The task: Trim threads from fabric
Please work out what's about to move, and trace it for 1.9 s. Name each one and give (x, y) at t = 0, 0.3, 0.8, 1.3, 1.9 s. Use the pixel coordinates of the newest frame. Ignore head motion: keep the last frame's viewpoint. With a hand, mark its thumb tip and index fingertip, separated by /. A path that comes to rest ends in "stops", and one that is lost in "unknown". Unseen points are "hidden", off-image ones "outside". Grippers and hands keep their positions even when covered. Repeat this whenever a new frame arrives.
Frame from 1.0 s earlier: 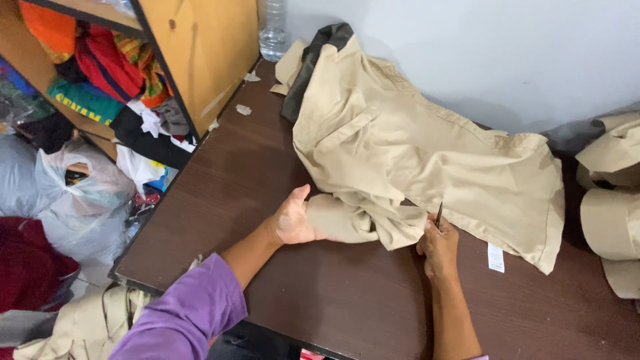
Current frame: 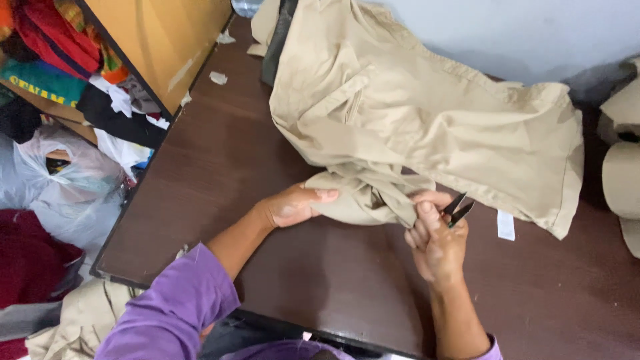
beige trousers: (410, 122) (402, 113) (407, 108) (368, 97) (402, 113)
black thread snips: (456, 211) (437, 266) (432, 181) (399, 240) (394, 236)
left hand: (334, 196)/(349, 186) (323, 172)/(338, 167) (326, 181)/(332, 171) (293, 206)/(275, 187) (350, 186)/(355, 183)
right hand: (425, 204)/(416, 201) (420, 275)/(414, 291) (414, 168)/(420, 154) (375, 214)/(368, 208) (379, 213)/(376, 205)

